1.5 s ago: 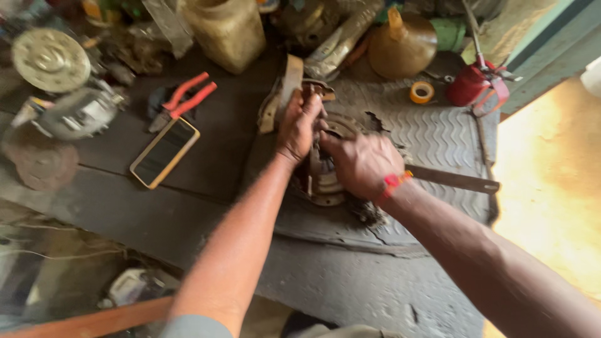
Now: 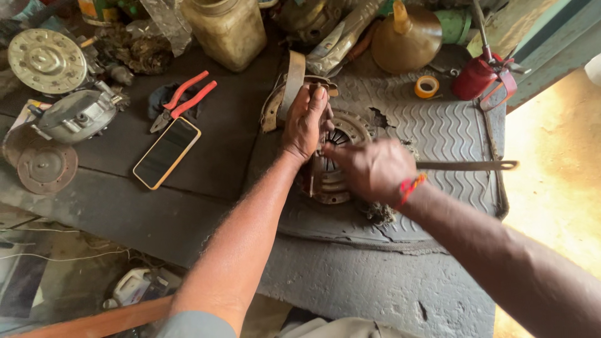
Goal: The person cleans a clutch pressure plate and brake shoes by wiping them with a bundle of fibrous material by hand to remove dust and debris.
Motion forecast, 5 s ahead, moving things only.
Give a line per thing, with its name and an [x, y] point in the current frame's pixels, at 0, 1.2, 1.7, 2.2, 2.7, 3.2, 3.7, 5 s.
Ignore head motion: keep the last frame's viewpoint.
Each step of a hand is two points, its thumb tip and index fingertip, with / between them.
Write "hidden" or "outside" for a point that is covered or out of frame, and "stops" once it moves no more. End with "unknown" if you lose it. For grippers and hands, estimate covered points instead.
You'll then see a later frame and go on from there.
flat steel hacksaw blade: [427, 165] [424, 169] [429, 163] [441, 145] [488, 220] stops
bundle of grey fibrous rag: [378, 210] [378, 210] [378, 210] [378, 210] [384, 179] [326, 161] [350, 167] [316, 162]
right hand: [353, 163]/[329, 152] [342, 151]/[325, 138] [348, 152]/[326, 139] [440, 153]/[439, 134] [390, 170]/[404, 150] [330, 157]/[317, 136] [353, 144]/[350, 131] [327, 162]/[313, 159]

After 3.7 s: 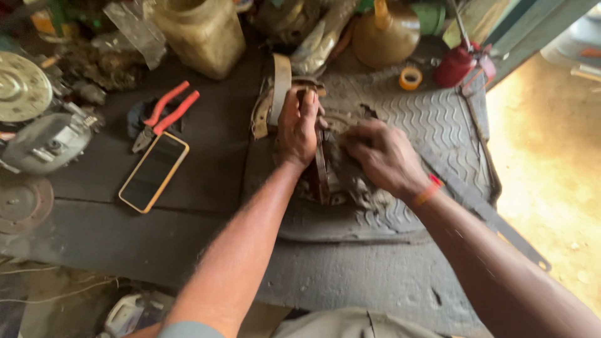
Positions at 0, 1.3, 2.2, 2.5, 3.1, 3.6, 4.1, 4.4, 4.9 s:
rusty curved brake shoe: [320, 152] [310, 158] [313, 144] [312, 147] [294, 148] [215, 186] [209, 159] [220, 153] [220, 153]
bundle of grey fibrous rag: [352, 169] [308, 166] [303, 182] [304, 195] [358, 198] [350, 154] [355, 173] [332, 150] [338, 144]
left hand: [309, 95]/[317, 99] [305, 100]/[313, 104] [297, 97]/[304, 96] [297, 98]/[304, 96] [267, 90]/[280, 94] [226, 115]/[218, 109] [265, 137]/[262, 124] [323, 160]/[327, 144] [330, 143]/[329, 140]
right hand: [353, 146]/[347, 134] [328, 166]/[313, 164] [307, 179]/[325, 154] [299, 221]/[312, 191] [362, 188]/[375, 172] [343, 127]/[349, 101] [361, 148]/[362, 133] [336, 192]/[343, 141] [361, 184]/[344, 146]

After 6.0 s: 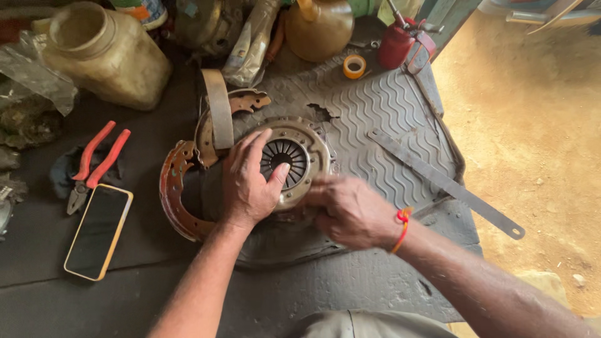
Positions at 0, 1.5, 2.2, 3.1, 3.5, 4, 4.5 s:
bundle of grey fibrous rag: [308, 208] [342, 218] [244, 136] [279, 110] [304, 131] [267, 177] [332, 178]
left hand: [285, 165]/[267, 128] [287, 175]/[249, 140] [298, 227]/[223, 158] [297, 219]/[214, 165] [293, 228]/[209, 179] [256, 223]/[209, 172] [254, 223]/[207, 174]
right hand: [324, 217]/[298, 212] [354, 212]/[341, 191] [244, 132]/[235, 125] [279, 118]/[273, 110] [239, 146]/[223, 141] [283, 244]/[267, 236] [350, 174]/[325, 164]

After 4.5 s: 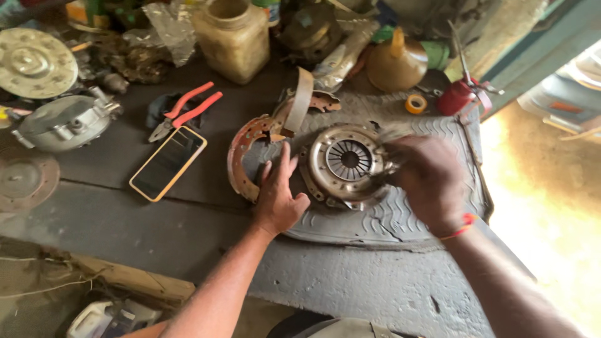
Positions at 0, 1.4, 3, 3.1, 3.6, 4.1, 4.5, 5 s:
bundle of grey fibrous rag: [393, 164] [390, 182] [383, 102] [375, 74] [308, 142] [325, 107] [366, 133] [361, 177]
right hand: [407, 165]/[391, 151] [392, 200]/[384, 193] [376, 96]/[372, 95] [375, 75]/[366, 73] [316, 151]/[311, 143] [337, 115]/[325, 102] [379, 137]/[360, 131] [374, 194]/[352, 184]

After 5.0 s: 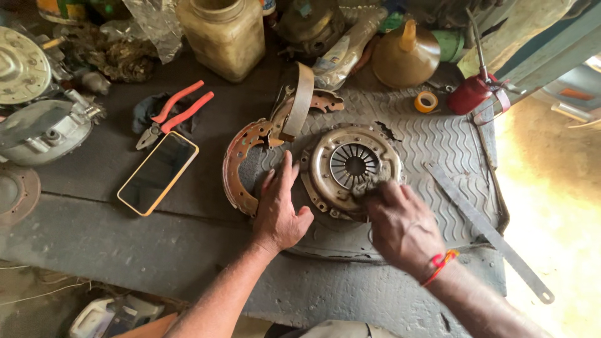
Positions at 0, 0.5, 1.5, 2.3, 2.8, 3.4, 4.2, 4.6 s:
bundle of grey fibrous rag: [368, 193] [433, 152] [355, 103] [482, 157] [477, 174] [391, 146] [322, 222] [406, 203]
round metal clutch pressure plate: [354, 169] [354, 169] [353, 175] [358, 176] [354, 192] [350, 192] stops
left hand: [304, 209]/[284, 151] [308, 207]/[294, 156] [361, 241]/[358, 169] [314, 136]/[352, 144] [332, 166]/[296, 134] [339, 251]/[291, 171] [335, 251]/[293, 170] [343, 258]/[293, 177]
right hand: [382, 213]/[358, 200] [464, 142]/[447, 133] [349, 98]/[356, 87] [496, 155]/[497, 136] [488, 173]/[491, 151] [392, 144]/[393, 129] [333, 239]/[323, 228] [412, 204]/[386, 209]

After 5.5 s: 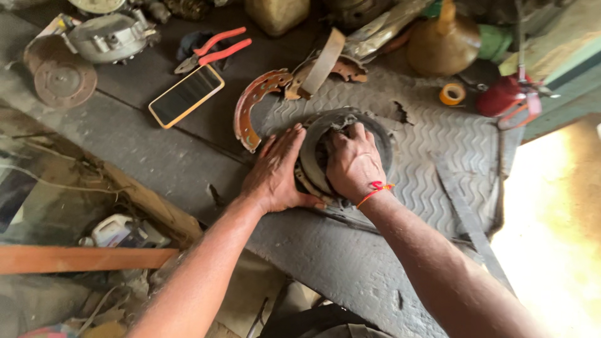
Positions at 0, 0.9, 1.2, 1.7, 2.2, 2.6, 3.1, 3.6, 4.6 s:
bundle of grey fibrous rag: [340, 130] [357, 150] [350, 152] [330, 165] [338, 158] [322, 120] [326, 145] [336, 121] [325, 128]
left hand: [321, 207]/[297, 125] [321, 206]/[295, 124] [318, 205]/[292, 124] [315, 208]/[292, 125] [315, 206]/[294, 124] [315, 204]/[293, 125] [314, 204]/[291, 122] [335, 122]/[345, 102] [365, 160]/[365, 144]
right hand: [330, 151]/[326, 139] [355, 148]/[358, 141] [355, 167]/[354, 159] [350, 174]/[335, 172] [355, 159]/[342, 161] [333, 112]/[330, 87] [337, 162]/[336, 151] [349, 112]/[345, 103] [379, 166]/[394, 152]

